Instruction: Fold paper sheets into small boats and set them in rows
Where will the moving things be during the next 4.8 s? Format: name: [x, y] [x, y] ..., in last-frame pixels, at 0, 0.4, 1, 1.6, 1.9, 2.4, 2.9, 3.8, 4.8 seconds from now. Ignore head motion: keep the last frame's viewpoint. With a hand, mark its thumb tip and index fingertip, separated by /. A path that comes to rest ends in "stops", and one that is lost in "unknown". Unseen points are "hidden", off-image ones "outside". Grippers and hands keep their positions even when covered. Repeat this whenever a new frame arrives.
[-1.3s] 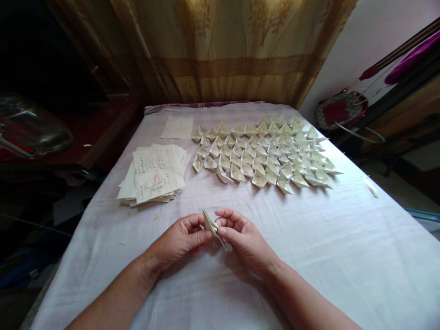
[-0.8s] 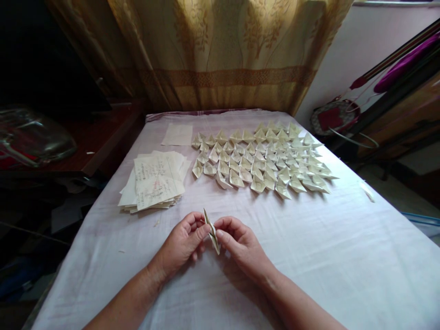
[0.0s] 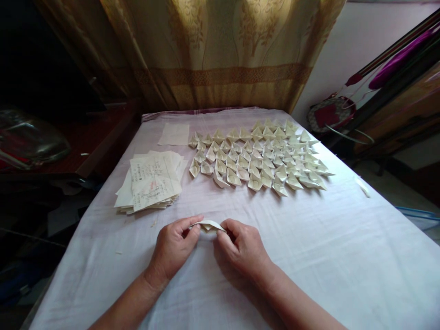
folded paper boat: [208, 226] [209, 228] [209, 230] [210, 229] [213, 228] [245, 195] [248, 191] [243, 190] [243, 191]
right hand: [221, 232]/[222, 242] [221, 231]/[224, 243] [219, 230]/[225, 245] [216, 230]/[224, 243] [223, 225]/[227, 240] [256, 197]/[254, 212] [254, 194]/[255, 208] [246, 193]/[249, 207] [248, 200]/[247, 200]

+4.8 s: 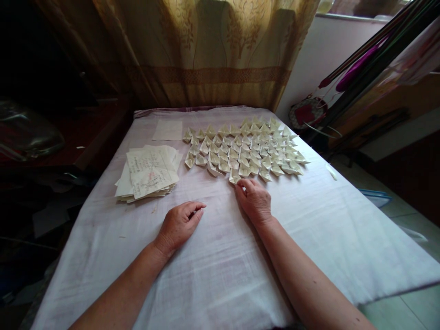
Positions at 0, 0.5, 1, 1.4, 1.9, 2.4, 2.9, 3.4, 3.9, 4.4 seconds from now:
folded paper boat: [234, 178] [208, 205] [211, 206] [211, 205] [244, 174] [234, 174] stops
paper sheet with handwriting: [152, 171] [152, 171] [152, 171] [152, 171] [152, 171] [152, 171] [152, 171] [152, 171] [151, 171] [166, 171]
left hand: [200, 211]/[206, 207] [206, 212]/[210, 210] [208, 209]/[205, 211] [206, 207]/[204, 210] [202, 208]/[206, 195] [201, 208]/[207, 199] [180, 194]/[184, 188] [159, 189]/[160, 185] [157, 190]/[158, 186] [168, 193]/[173, 191]
right hand: [239, 186]/[238, 186] [220, 210]/[216, 214] [215, 208]/[220, 215] [214, 208]/[219, 215] [245, 181]/[247, 187] [234, 183]/[236, 183] [233, 195]/[233, 199] [232, 197]/[232, 199] [231, 197]/[232, 199] [231, 197]/[227, 183]

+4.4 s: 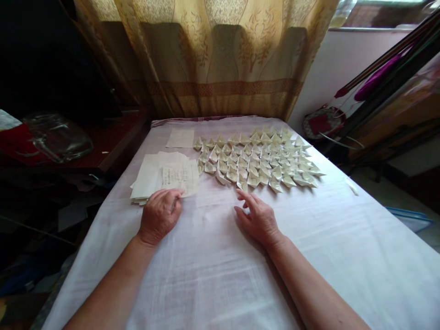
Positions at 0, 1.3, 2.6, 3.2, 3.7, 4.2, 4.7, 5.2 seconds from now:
paper sheet with handwriting: [177, 177] [206, 210] [217, 230] [215, 213] stops
left hand: [178, 198]/[183, 196] [194, 210]/[191, 189] [206, 218]/[209, 220] [226, 239]/[225, 220] [223, 240]/[226, 221] [219, 236]/[222, 223] stops
right hand: [239, 207]/[235, 192] [220, 199]/[222, 204] [229, 209]/[225, 197] [232, 208]/[227, 197] [233, 206]/[229, 197] stops

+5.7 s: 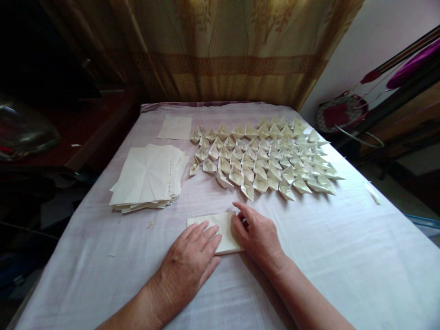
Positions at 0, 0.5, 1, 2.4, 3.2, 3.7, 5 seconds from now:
paper sheet with handwriting: [216, 234] [216, 234] [214, 232] [219, 237] [216, 238] [216, 239] [215, 249]
left hand: [220, 256]/[223, 240] [218, 255]/[222, 239] [219, 251]/[223, 235] [214, 250]/[222, 238] [198, 258]/[204, 233] [215, 271]/[221, 255] [200, 267]/[208, 266]
right hand: [236, 216]/[232, 204] [236, 216]/[232, 204] [224, 239]/[222, 242] [227, 277]/[216, 264] [251, 270]/[240, 261] [250, 268]/[239, 262] [239, 266]/[225, 260]

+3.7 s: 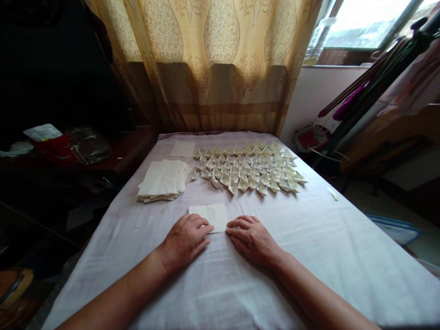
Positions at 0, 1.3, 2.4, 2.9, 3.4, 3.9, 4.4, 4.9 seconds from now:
left hand: [207, 239]/[212, 229] [197, 236]/[202, 237] [202, 243]/[206, 226] [198, 252]/[208, 231] [192, 245]/[203, 235] [201, 227]/[198, 226] [197, 230]/[203, 229] [200, 227]/[205, 216]
right hand: [231, 237]/[225, 235] [224, 237]/[214, 232] [216, 218]/[213, 208] [218, 237]/[210, 225] [223, 234]/[216, 229] [206, 232]/[204, 230] [216, 230]/[212, 231] [220, 226]/[217, 225]

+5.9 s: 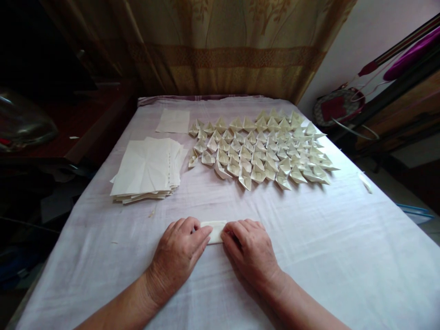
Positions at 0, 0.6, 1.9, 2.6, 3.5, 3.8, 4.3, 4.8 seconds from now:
left hand: [206, 235]/[211, 230] [207, 238]/[213, 231] [210, 238]/[213, 231] [200, 233]/[203, 228] [200, 232]/[201, 214] [198, 232]/[202, 216] stops
right hand: [226, 230]/[227, 239] [225, 230]/[226, 239] [232, 252]/[222, 242] [235, 247]/[225, 240] [217, 244]/[215, 245] stops

